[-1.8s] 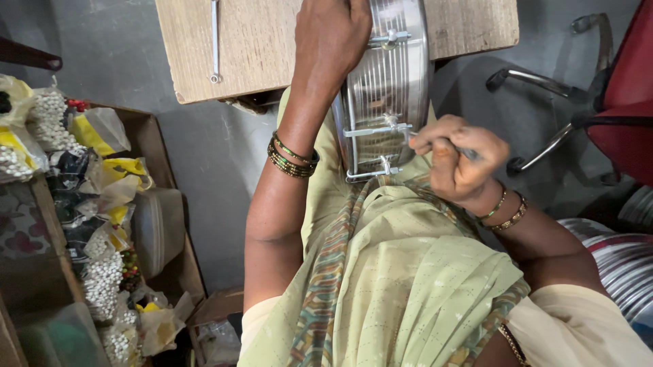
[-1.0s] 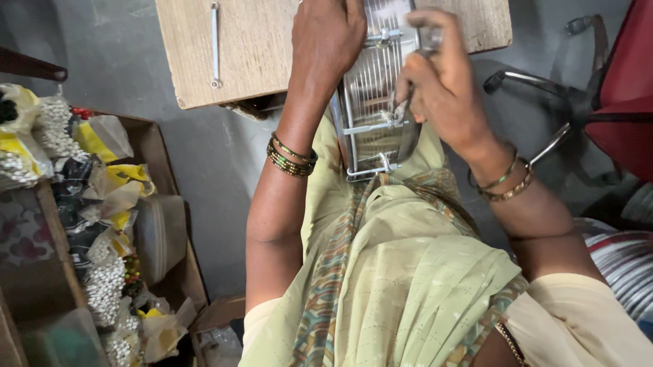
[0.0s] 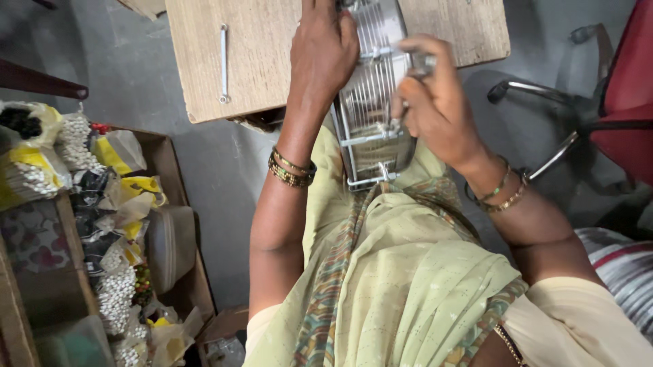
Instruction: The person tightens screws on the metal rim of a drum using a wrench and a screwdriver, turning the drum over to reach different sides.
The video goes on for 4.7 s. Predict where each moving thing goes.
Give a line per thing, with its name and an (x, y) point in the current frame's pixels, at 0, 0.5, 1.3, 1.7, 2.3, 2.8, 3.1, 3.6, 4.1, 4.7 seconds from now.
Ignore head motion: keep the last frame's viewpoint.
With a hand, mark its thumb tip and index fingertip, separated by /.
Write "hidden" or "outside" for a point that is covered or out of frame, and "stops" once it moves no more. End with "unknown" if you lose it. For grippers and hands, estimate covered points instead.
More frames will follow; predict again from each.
open-ended steel wrench: (410, 90) (456, 69) (434, 22) (397, 42) (415, 37) (443, 61) (435, 51) (425, 55) (467, 31) (409, 37)
left hand: (343, 16)/outside (345, 24)/outside (350, 30)/outside (350, 30)/outside (352, 29)/outside (362, 31)/outside (363, 34)/outside stops
right hand: (409, 77)/(411, 44) (451, 69)/(480, 31) outside (398, 2)/(399, 17) outside/(430, 2) (436, 52)/(454, 21) (434, 46)/(449, 17) (421, 42)/(432, 16) (462, 17)/outside outside/(398, 15)

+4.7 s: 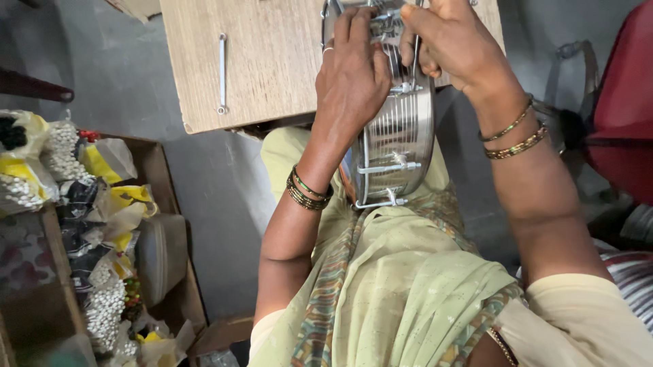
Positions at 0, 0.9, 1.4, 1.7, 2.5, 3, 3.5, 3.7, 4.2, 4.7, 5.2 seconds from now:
steel drum with tension bolts: (391, 102) (385, 105) (390, 105) (387, 104) (376, 105) (345, 106) (337, 103) (339, 103) (380, 68) (399, 70) (389, 71)
open-ended steel wrench: (417, 46) (430, 39) (407, 57) (446, 37) (461, 34) (425, 81) hidden hidden hidden hidden (439, 31)
left hand: (374, 46)/(369, 5) (361, 52)/(360, 12) (367, 49)/(362, 6) (361, 51)/(358, 11) (351, 57)/(345, 17) (288, 73)/(267, 44) (268, 61)/(251, 59) (265, 70)/(252, 64) (365, 107)/(345, 96) (378, 54)/(372, 3) (370, 45)/(340, 29)
right hand: (408, 4)/(406, 24) (435, 2)/outside (393, 13)/(397, 19) (445, 13)/outside (470, 6)/outside (421, 70)/(412, 68) (398, 88)/(386, 88) (400, 81)/(386, 79) (413, 36)/(395, 28) (431, 28)/(415, 31) (431, 25)/(423, 29)

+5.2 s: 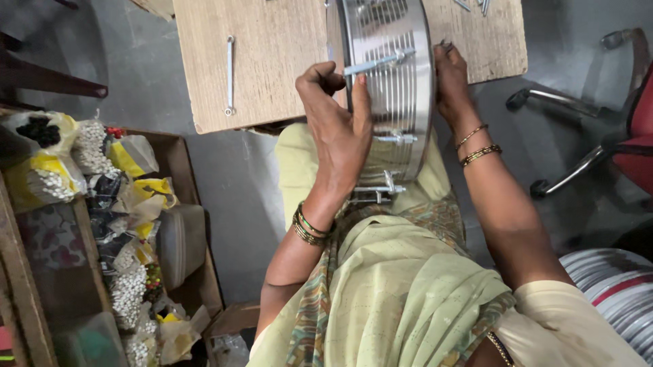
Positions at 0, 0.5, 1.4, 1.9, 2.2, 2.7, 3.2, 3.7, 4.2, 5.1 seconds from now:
steel drum with tension bolts: (388, 94) (383, 95) (379, 97) (383, 99) (386, 101) (383, 101) (383, 98) (384, 96) (388, 97) (383, 110)
open-ended steel wrench: (445, 49) (471, 53) (465, 46) (447, 62) (437, 72) (420, 87) (432, 66) (414, 95) (457, 25) (443, 146)
left hand: (360, 80)/(330, 64) (347, 65)/(320, 54) (353, 68)/(330, 59) (360, 74)/(343, 58) (363, 76)/(347, 59) (357, 68)/(334, 51) (357, 68)/(334, 57) (359, 68)/(343, 63) (358, 70)/(342, 44) (351, 59)/(337, 37)
right hand: (436, 43)/(429, 46) (476, 32)/(461, 36) (475, 32)/(490, 15) unknown

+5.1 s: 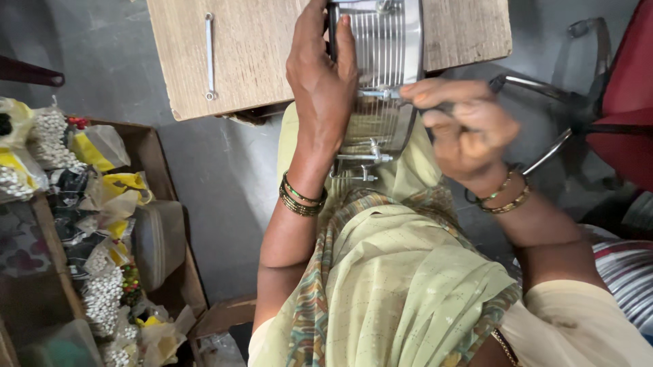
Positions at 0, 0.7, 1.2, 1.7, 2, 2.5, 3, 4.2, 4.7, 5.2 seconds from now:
steel drum with tension bolts: (377, 76) (381, 75) (379, 76) (379, 78) (374, 77) (371, 79) (366, 65) (369, 77) (365, 88) (365, 102)
open-ended steel wrench: (447, 106) (449, 84) (457, 96) (412, 43) (440, 106) (406, 33) (396, 14) (446, 23) (456, 76) (395, 49)
left hand: (342, 20)/outside (346, 13)/(335, 4) (341, 11)/(331, 1) (343, 17)/outside (335, 16)/outside (329, 14)/outside outside (330, 31)/outside (330, 88)/(305, 54) (332, 115)/(307, 85)
right hand: (431, 110)/(464, 104) (434, 75)/(457, 56) (447, 80)/(463, 74) (414, 15)/(409, 6) (425, 87)/(438, 84) (402, 24)/(399, 26) outside outside/(441, 4) (443, 72)/(473, 71) (400, 6)/(391, 28)

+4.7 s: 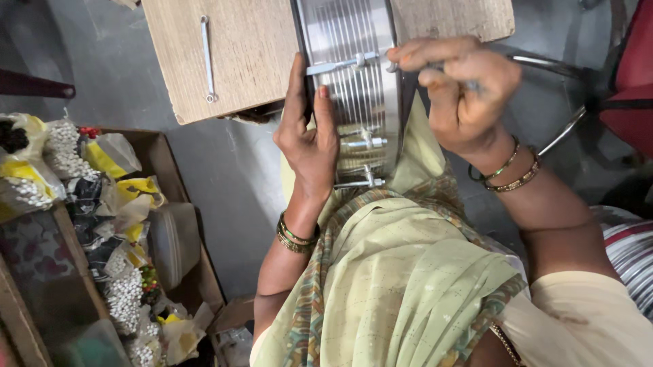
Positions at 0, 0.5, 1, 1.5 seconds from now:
steel drum with tension bolts: (355, 86) (356, 99) stops
open-ended steel wrench: (439, 69) (383, 45) (396, 96) (437, 46)
left hand: (320, 88)/(293, 55) (324, 113)/(297, 85) (329, 118)/(301, 88) (328, 120)/(302, 88)
right hand: (427, 67)/(455, 63) (385, 2)/(378, 24) (393, 85)/(395, 77) (420, 46)/(405, 45)

